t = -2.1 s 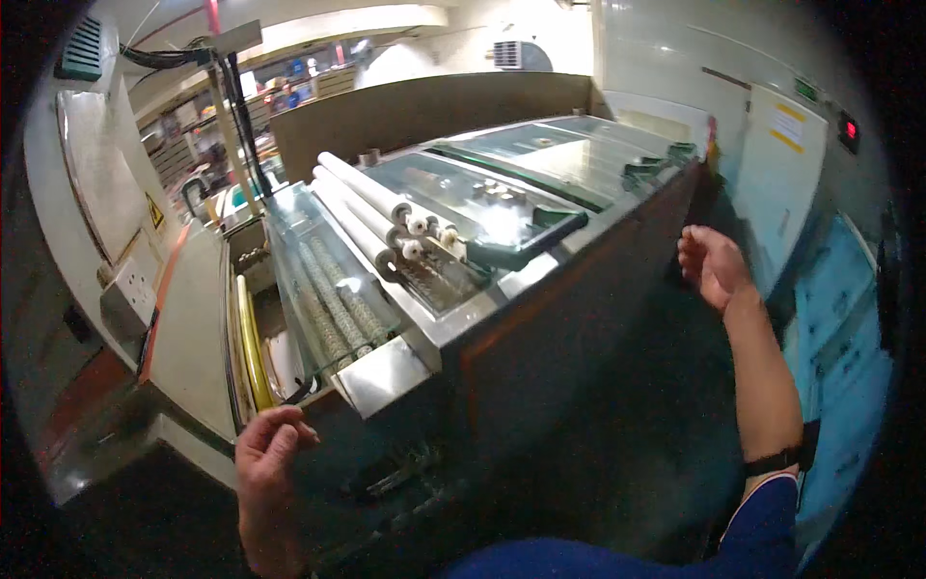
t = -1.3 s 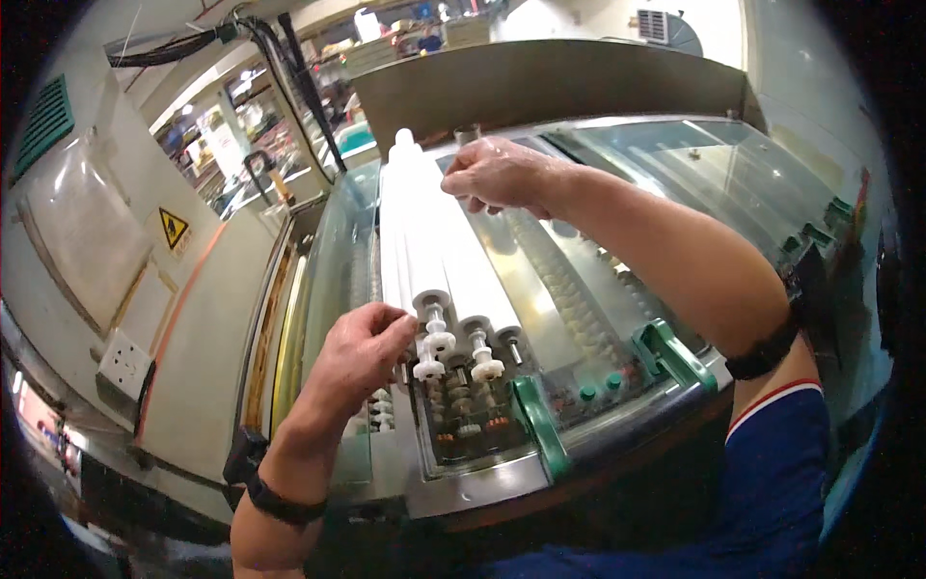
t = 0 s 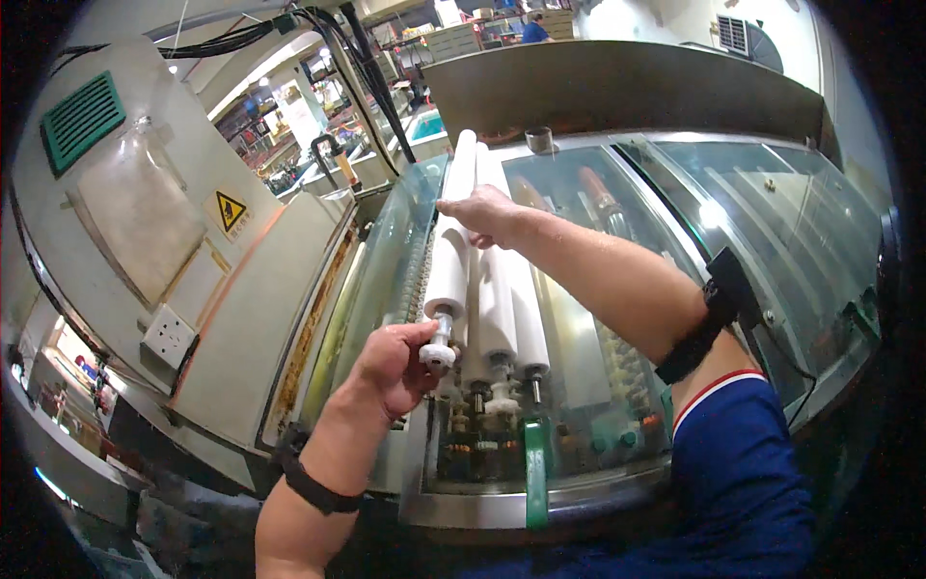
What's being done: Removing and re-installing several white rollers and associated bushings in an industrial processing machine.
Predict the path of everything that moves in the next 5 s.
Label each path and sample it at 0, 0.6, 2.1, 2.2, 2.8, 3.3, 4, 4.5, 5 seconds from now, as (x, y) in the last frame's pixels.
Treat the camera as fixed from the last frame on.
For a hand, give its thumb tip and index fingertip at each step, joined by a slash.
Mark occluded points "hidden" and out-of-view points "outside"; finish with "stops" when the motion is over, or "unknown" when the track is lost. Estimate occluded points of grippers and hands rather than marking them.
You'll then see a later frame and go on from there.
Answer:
white roller with gear: (454, 214) (454, 213) (329, 329) (327, 330) (334, 330) (341, 330) stops
left hand: (429, 319)/(441, 327) (438, 319)/(425, 339) (291, 414)/(292, 417) (289, 414)/(291, 418) (297, 410)/(297, 416) (297, 414)/(295, 418) (298, 412)/(301, 417) (303, 415)/(306, 419) (306, 421)/(307, 424)
right hand: (441, 211)/(464, 225) (446, 222)/(458, 231) (334, 345)/(346, 341) (332, 343)/(345, 341) (338, 344)/(349, 340) (351, 349)/(358, 346) (348, 349)/(358, 341) (354, 347)/(363, 345) (357, 348)/(363, 345)

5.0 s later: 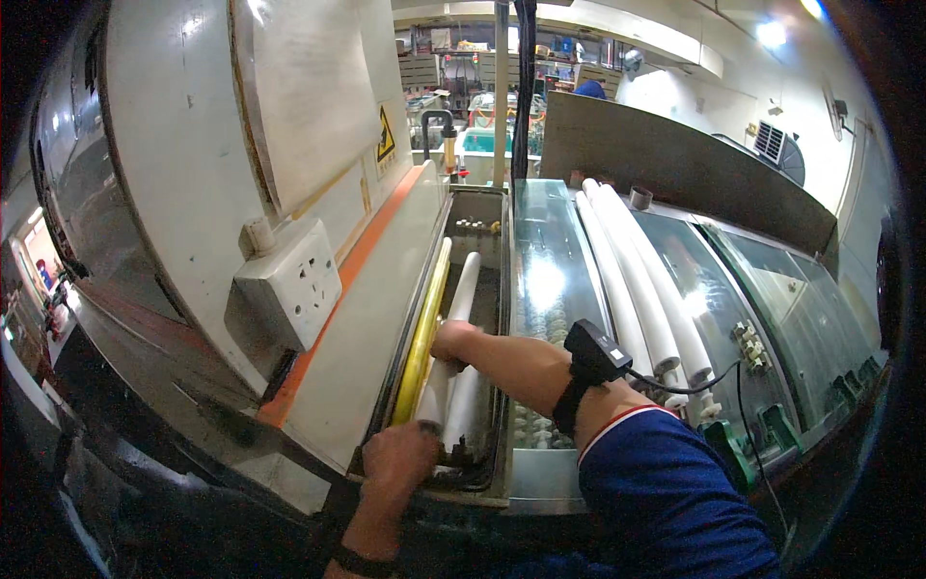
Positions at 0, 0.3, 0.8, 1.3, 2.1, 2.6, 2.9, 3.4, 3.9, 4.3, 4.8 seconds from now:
white roller with gear: (451, 333) (448, 335) (453, 332) (459, 331) (460, 341) (456, 337) (455, 345) (456, 346) (474, 333) stops
left hand: (426, 441)/(413, 444) (425, 441)/(410, 445) (430, 437)/(416, 442) (447, 432)/(448, 428) (452, 441)/(435, 442) (422, 414)/(413, 425) (415, 414)/(411, 423) (407, 416)/(401, 427) (400, 422)/(397, 429) (506, 400)/(496, 404) (657, 379)/(642, 392)
right hand: (442, 355)/(444, 352) (439, 358)/(442, 354) (455, 363)/(455, 354) (462, 353)/(460, 345) (475, 391)/(458, 392) (466, 387)/(458, 386) (470, 394)/(456, 396) (461, 401)/(450, 403) (454, 328)/(436, 320) (664, 280)/(653, 261) (710, 317)/(698, 305)

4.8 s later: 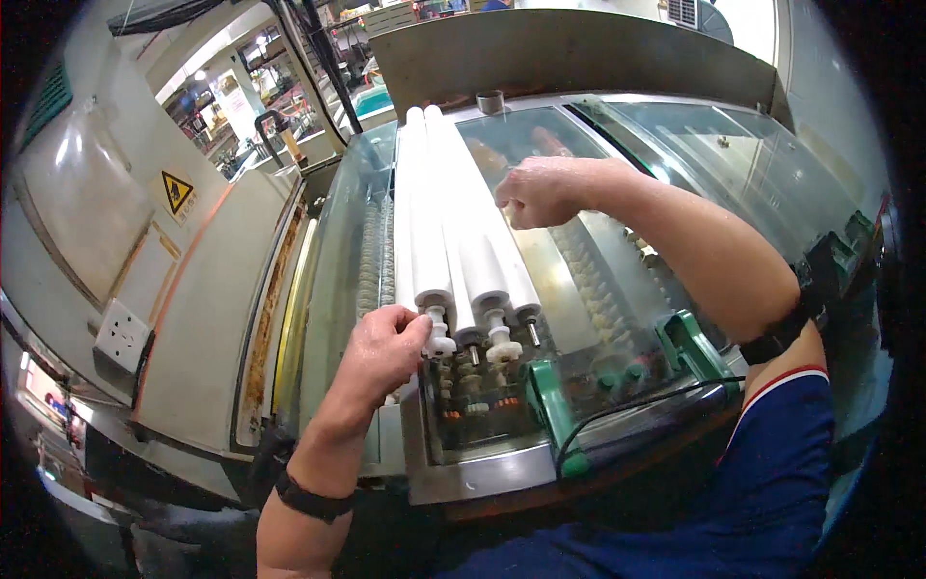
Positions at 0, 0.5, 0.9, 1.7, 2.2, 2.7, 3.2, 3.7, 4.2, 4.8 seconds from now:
white roller with gear: (424, 200) (424, 195) (424, 197) (400, 192) (395, 191) (304, 237) (287, 309) (291, 313) (296, 313) (297, 308)
left hand: (426, 320)/(423, 337) (432, 322)/(437, 338) (440, 313)/(441, 335) (419, 298)/(407, 318) (371, 292)/(364, 313) (280, 386)/(276, 392) (270, 409)/(265, 415) (271, 404)/(272, 412) (280, 402)/(277, 410) (291, 402)/(286, 409)
right hand: (520, 215)/(509, 203) (470, 231)/(455, 215) (465, 232)/(455, 218) (446, 181)/(452, 182) (370, 181)/(389, 191) (293, 239)/(312, 243) (293, 315)/(301, 314) (301, 319)/(308, 318) (302, 321)/(309, 319) (315, 322)/(313, 315)

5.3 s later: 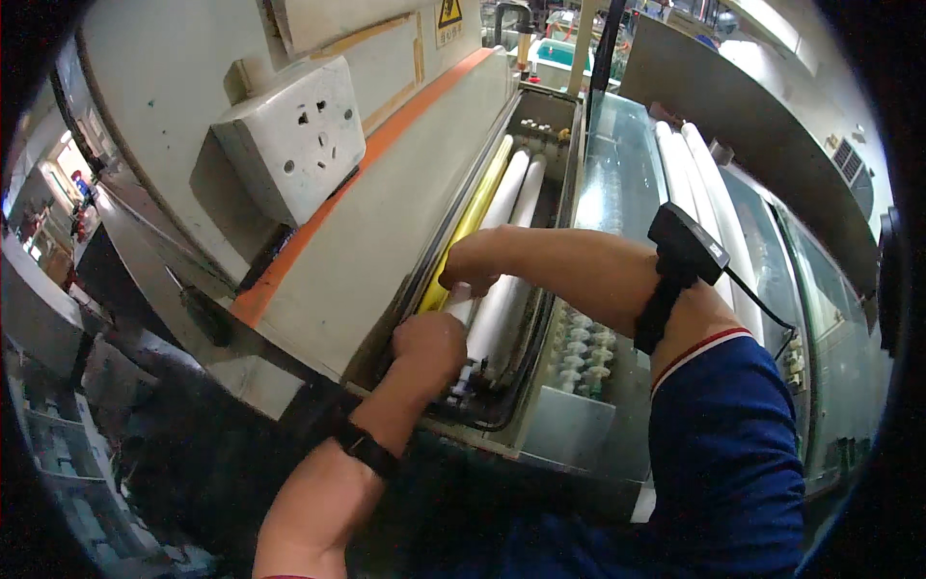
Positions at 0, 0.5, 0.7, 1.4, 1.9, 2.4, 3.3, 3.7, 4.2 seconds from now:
white roller with gear: (725, 207) (725, 207) (725, 207) (725, 207) (725, 207) (723, 221) (720, 244) (717, 243) (714, 233)
left hand: (450, 345)/(441, 341) (466, 336)/(445, 358) (457, 354)/(441, 367) (438, 373)/(435, 370) (418, 381)/(417, 375) (449, 301)/(450, 283) (749, 384)/(730, 400) (741, 377)/(721, 393) (744, 366)/(717, 371)
right hand: (478, 297)/(458, 290) (471, 307)/(459, 302) (472, 305)/(463, 303) (466, 308)/(452, 304) (457, 305)/(451, 300) (513, 179)/(496, 154) (746, 286)/(745, 307) (742, 286)/(746, 306) (745, 262)/(744, 287)

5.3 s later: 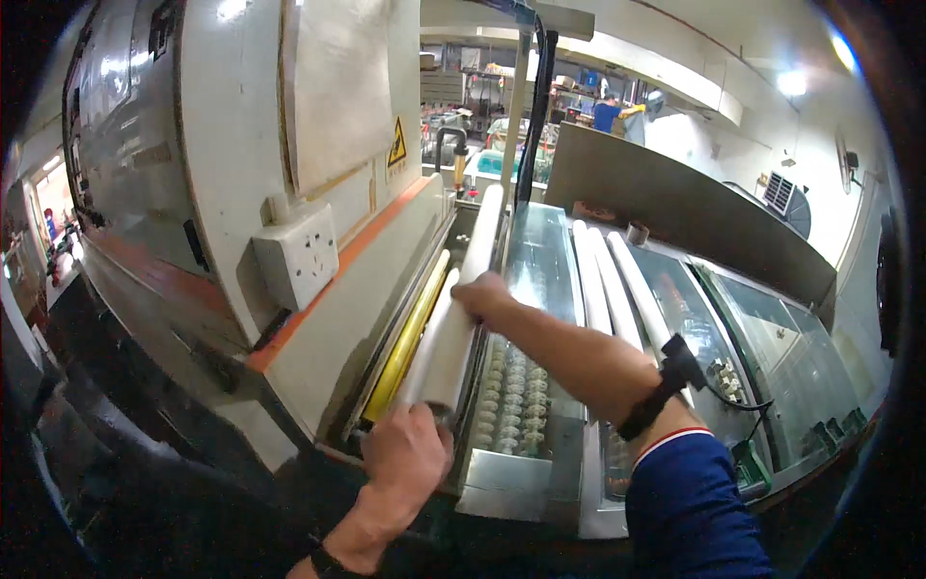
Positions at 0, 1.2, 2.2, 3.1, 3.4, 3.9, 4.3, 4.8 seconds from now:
white roller with gear: (469, 289) (459, 332) (461, 335) (467, 331) (467, 330) (464, 333) (462, 326) hidden
left hand: (442, 431)/(422, 427) (426, 411)/(416, 414) (445, 427)/(436, 431) (452, 424)/(448, 423) (449, 436)/(451, 431) (456, 439)/(459, 430) (455, 407)/(447, 404) (467, 352)/(452, 358)
right hand: (452, 292)/(465, 299) (463, 351)/(467, 351) (463, 357)/(461, 351) (474, 392)/(462, 396) (465, 400)/(458, 402) (467, 406)/(458, 405) (436, 367)/(427, 363) (601, 254)/(594, 238)

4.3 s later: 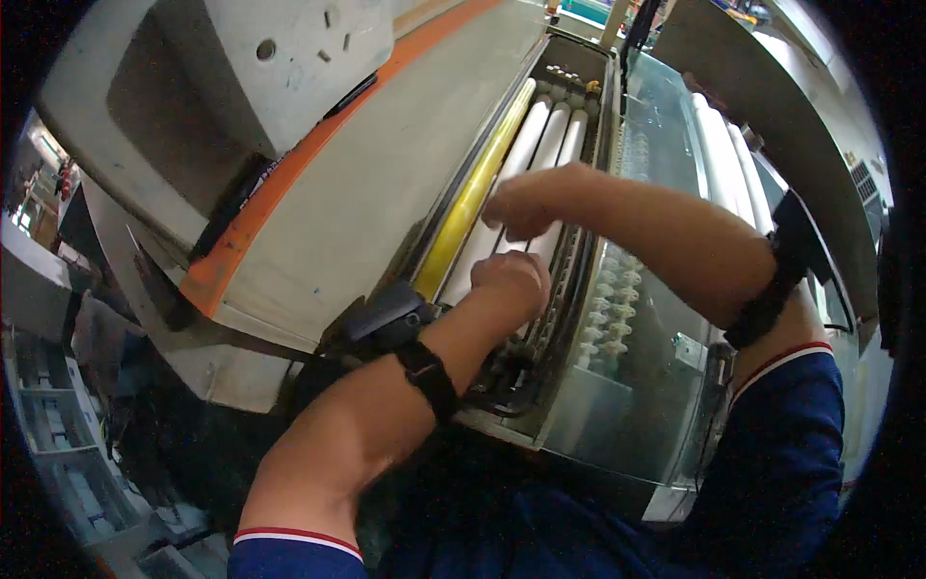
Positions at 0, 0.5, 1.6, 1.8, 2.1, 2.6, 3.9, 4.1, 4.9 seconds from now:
white roller with metal shaft: (758, 195) (758, 195) (758, 195) (758, 195) (758, 195) (758, 195) (759, 265) (757, 254) (744, 219)
small cream plastic bushing: hidden hidden (795, 358) (797, 361) (820, 360) (823, 362) (777, 361) (769, 375) (765, 382)
left hand: (534, 290)/(522, 282) (580, 228)/(553, 230) (780, 367)/(765, 363) (780, 372)/(762, 365) (801, 393)/(799, 375) (822, 379)/(817, 353) (778, 369)/(769, 358) (768, 389)/(762, 372) (766, 391)/(762, 377)
right hand: (518, 231)/(503, 222) (783, 164)/(774, 137) (795, 376)/(796, 369) (799, 380)/(798, 374) (825, 369)/(821, 363) (835, 371)/(816, 368) (764, 312)/(766, 316) (772, 300)/(767, 304) (768, 254)/(762, 261)

